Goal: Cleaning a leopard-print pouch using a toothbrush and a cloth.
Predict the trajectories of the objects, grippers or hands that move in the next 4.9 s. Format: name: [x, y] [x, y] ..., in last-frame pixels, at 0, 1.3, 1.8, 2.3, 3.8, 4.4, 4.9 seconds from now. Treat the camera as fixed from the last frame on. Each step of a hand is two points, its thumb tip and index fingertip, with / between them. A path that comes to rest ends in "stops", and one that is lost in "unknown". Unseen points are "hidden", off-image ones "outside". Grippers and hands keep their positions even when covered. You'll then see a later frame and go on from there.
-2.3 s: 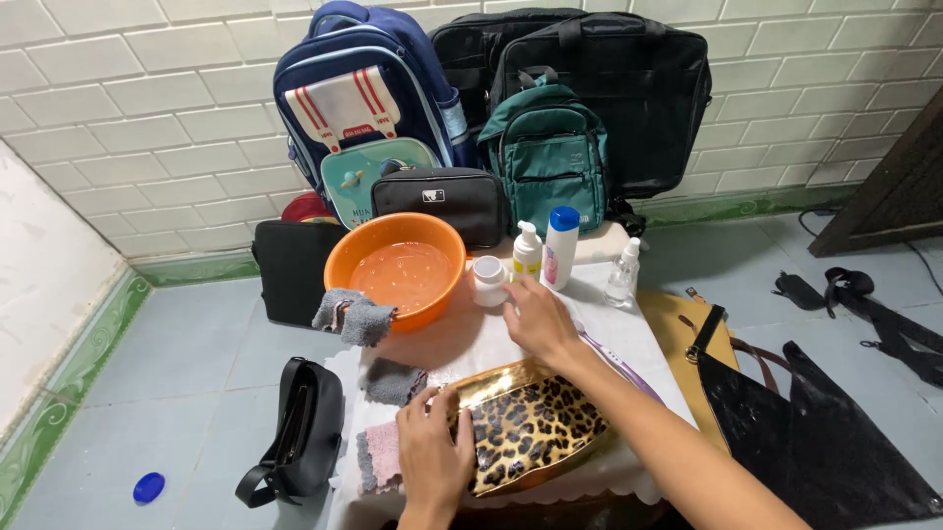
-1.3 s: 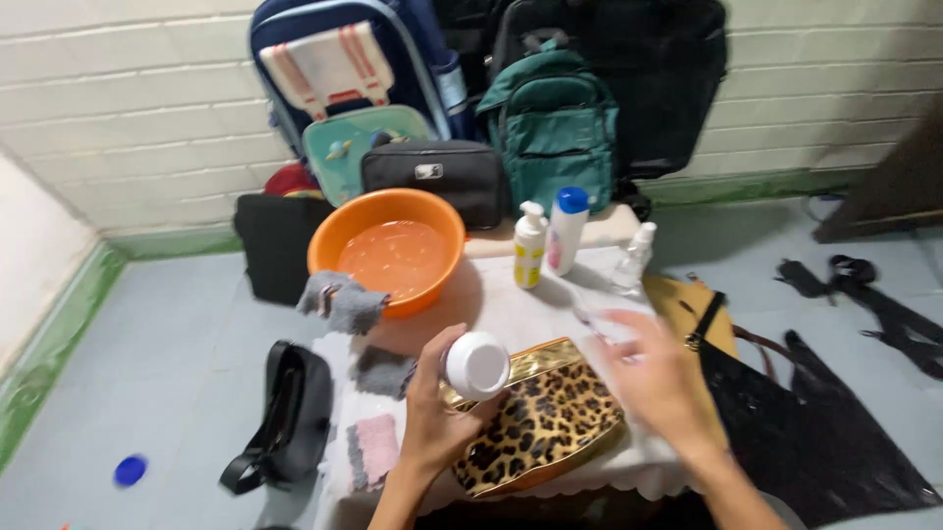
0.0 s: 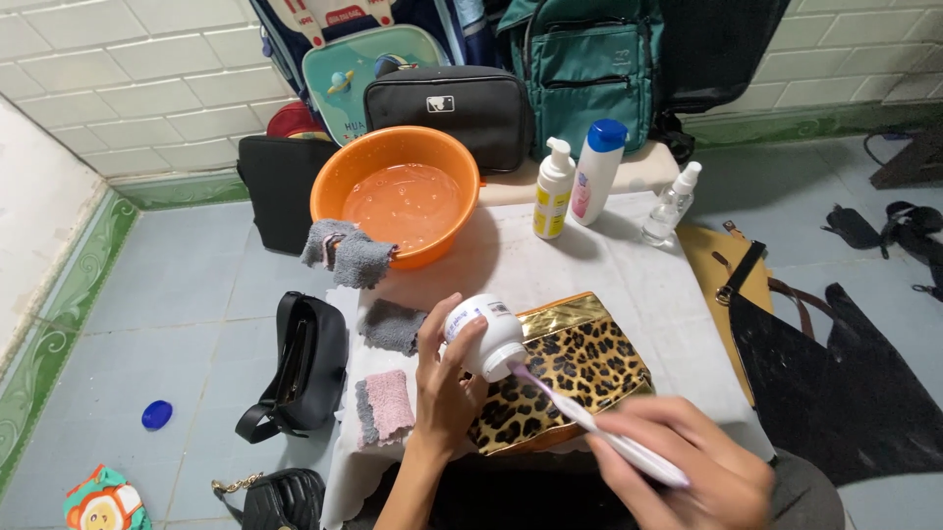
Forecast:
leopard-print pouch with gold trim: [567, 374] [567, 374] [567, 374] [545, 379] [557, 379] [551, 384] [548, 385]
purple and white toothbrush: [597, 425] [630, 398] [569, 420] [632, 441] [550, 375] [541, 362] [544, 371]
small white jar: [485, 336] [501, 241] [505, 230] stops
left hand: [496, 353]/[485, 322] [535, 268]/[497, 218] [479, 323]/[476, 287] [497, 432]/[460, 362] [515, 398]/[481, 365] [478, 392]/[474, 380] [473, 394]/[467, 377]
right hand: [596, 450]/[597, 424] [658, 433]/[658, 407] [586, 457]/[587, 431] [649, 481]/[649, 457] [579, 399]/[552, 382] [568, 368]/[557, 374] [567, 381]/[559, 387]

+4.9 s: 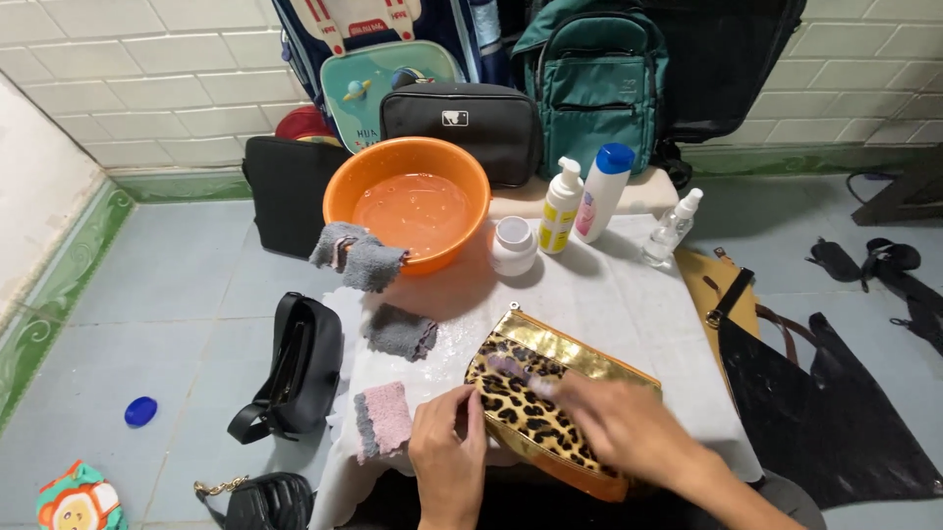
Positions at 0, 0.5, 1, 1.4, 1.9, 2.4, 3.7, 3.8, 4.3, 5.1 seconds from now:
leopard-print pouch with gold trim: [557, 400] [562, 386] [559, 382] [559, 388] [568, 393] [570, 404] [570, 392] stops
purple and white toothbrush: [547, 387] [529, 404] [519, 400] [529, 409] [527, 453] [528, 482] [562, 407] [550, 409] [538, 409] [566, 430]
left hand: [478, 406]/[473, 389] [471, 406]/[469, 402] [470, 408]/[468, 415] [468, 407]/[464, 406] [467, 406]/[466, 404] [477, 413]/[476, 388] [494, 406]/[502, 399] [497, 410]/[497, 394] [491, 413]/[491, 391] [497, 417]/[491, 406]
right hand: [572, 398]/[563, 403] [558, 423]/[540, 412] [545, 421]/[538, 405] [559, 429]/[555, 424] [555, 483]/[548, 477] [547, 511]/[544, 497] [580, 424]/[569, 414] [570, 428]/[562, 424] [562, 431]/[548, 421] [597, 454]/[587, 456]

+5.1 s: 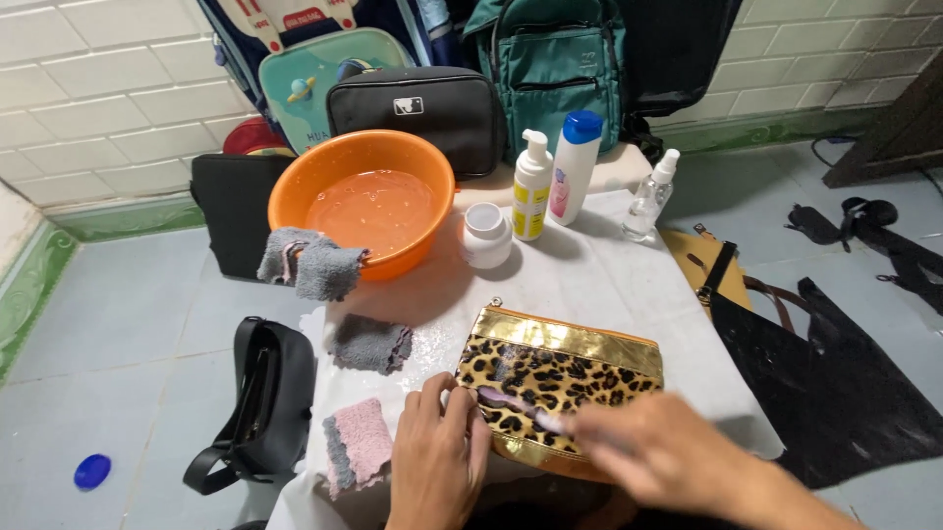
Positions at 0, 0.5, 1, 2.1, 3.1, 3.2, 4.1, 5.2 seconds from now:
leopard-print pouch with gold trim: [557, 383] [563, 398] [562, 400] [571, 402] [526, 325] [529, 328] stops
purple and white toothbrush: [554, 423] [602, 440] [630, 448] [583, 464] [605, 394] [606, 412] [590, 406] [600, 293]
left hand: [479, 418]/[471, 408] [485, 419]/[474, 406] [513, 430]/[474, 394] [481, 403]/[470, 387] [528, 397]/[500, 380] [533, 406]/[504, 387] [540, 420]/[489, 375] [539, 423]/[488, 375]
right hand: [590, 445]/[579, 449] [639, 461]/[612, 454] [675, 475]/[642, 468] [619, 495]/[607, 472] [629, 434]/[612, 404] [637, 455]/[621, 426] [621, 436]/[609, 425] [619, 306]/[609, 293]

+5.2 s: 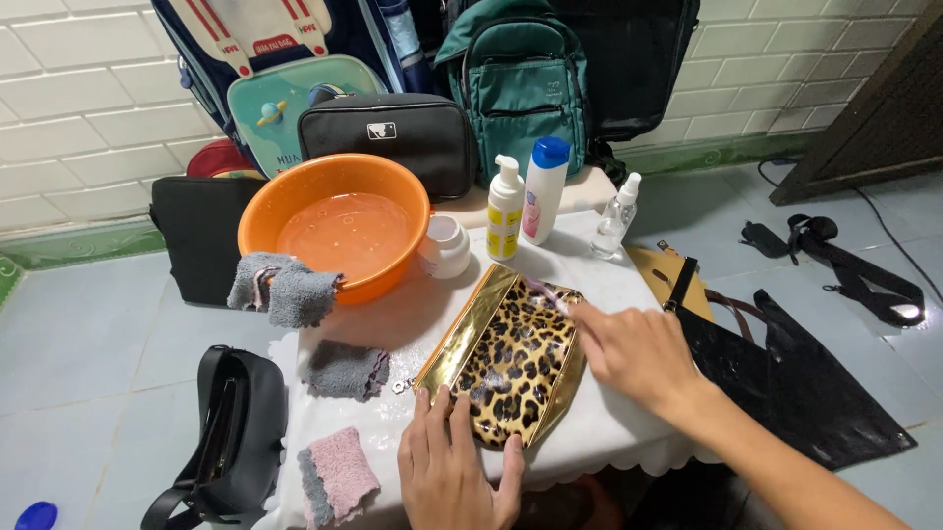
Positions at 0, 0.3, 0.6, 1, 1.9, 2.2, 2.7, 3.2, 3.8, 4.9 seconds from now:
purple and white toothbrush: [570, 312] [563, 388] [572, 434] [603, 382] [578, 441] [555, 437] [583, 434] [582, 408] [613, 371] [542, 370]
left hand: [516, 445]/[464, 399] [520, 439]/[481, 418] [515, 436]/[476, 418] [516, 436]/[474, 418] [514, 446]/[463, 400] [516, 447]/[455, 382] [518, 453]/[455, 376] [516, 453]/[456, 374] [511, 451]/[453, 380] [514, 450]/[450, 384]
right hand: [589, 324]/[579, 311] [593, 405]/[562, 390] [610, 449]/[590, 439] [642, 416]/[621, 383] [615, 477]/[592, 443] [591, 460]/[560, 442] [636, 486]/[599, 453] [633, 461]/[591, 427] [653, 410]/[621, 369] [578, 397]/[541, 377]

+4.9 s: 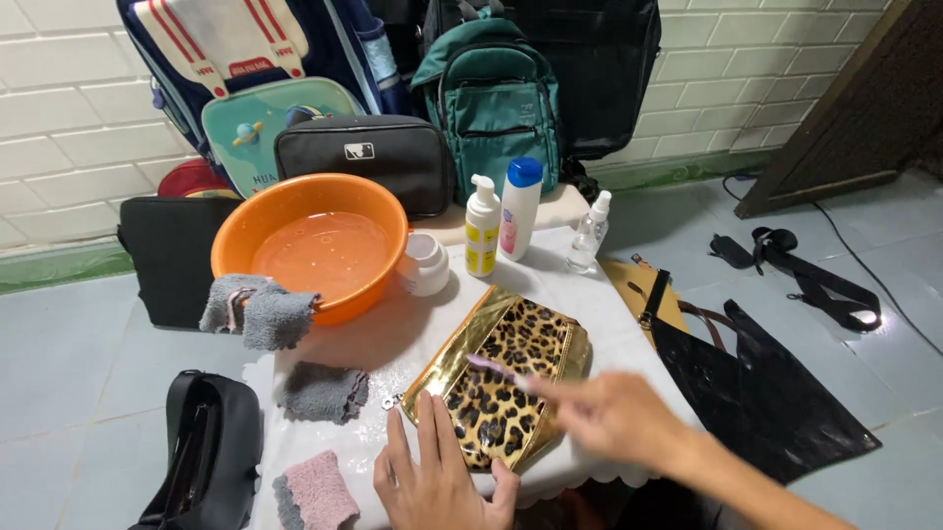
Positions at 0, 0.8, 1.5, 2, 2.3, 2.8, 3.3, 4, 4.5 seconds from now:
purple and white toothbrush: [525, 383] [585, 373] [574, 388] [584, 388] [589, 354] [574, 389] [570, 341] [531, 336] [502, 458]
left hand: [499, 465]/[433, 400] [507, 459]/[428, 402] [510, 459]/[431, 400] [512, 461]/[431, 402] [507, 460]/[430, 403] [507, 464]/[432, 402] [507, 462]/[433, 401] [506, 464]/[429, 404] [440, 440]/[432, 401]
right hand: [560, 409]/[523, 390] [619, 407]/[599, 371] [614, 445]/[589, 384] [596, 445]/[593, 394] [628, 413]/[603, 349] [607, 464]/[585, 393] [591, 391]/[587, 339] [550, 391]/[539, 328] [545, 499]/[513, 465]

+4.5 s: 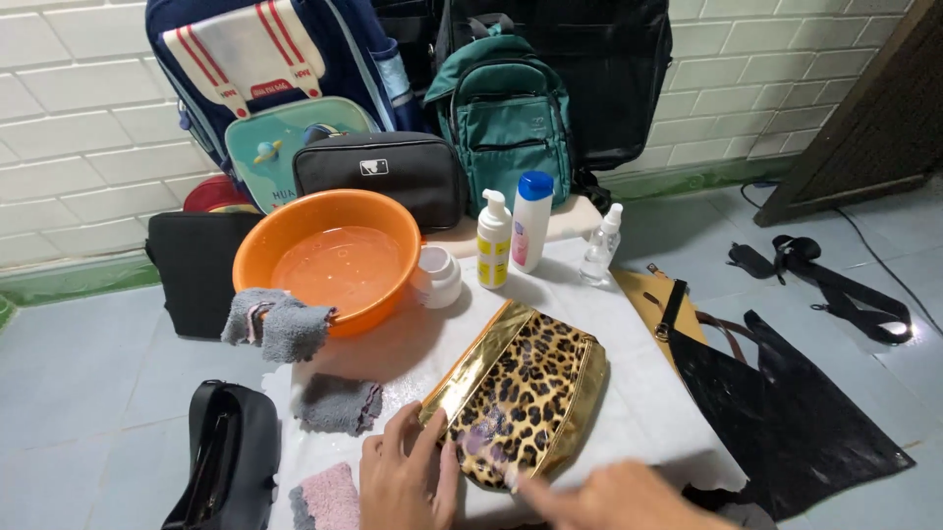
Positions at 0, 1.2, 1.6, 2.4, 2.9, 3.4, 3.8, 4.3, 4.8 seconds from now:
leopard-print pouch with gold trim: [517, 393] [512, 395] [539, 412] [496, 414] stops
purple and white toothbrush: [511, 473] [560, 371] [587, 448] [606, 506] [621, 510] [628, 488] [620, 521] [621, 505] [617, 497]
left hand: [449, 453]/[441, 415] [441, 459]/[437, 416] [474, 420]/[450, 426] [507, 482]/[485, 429] [530, 504]/[540, 412] [536, 477]/[569, 401] [539, 481]/[566, 398] [533, 480]/[567, 396] [531, 486]/[570, 402]
right hand: [556, 515]/[522, 480] [595, 411]/[563, 370] [623, 497]/[591, 446] outside/[626, 505] outside/[632, 512] outside/[643, 482] outside/[629, 529] outside/[639, 495] outside/[631, 490]

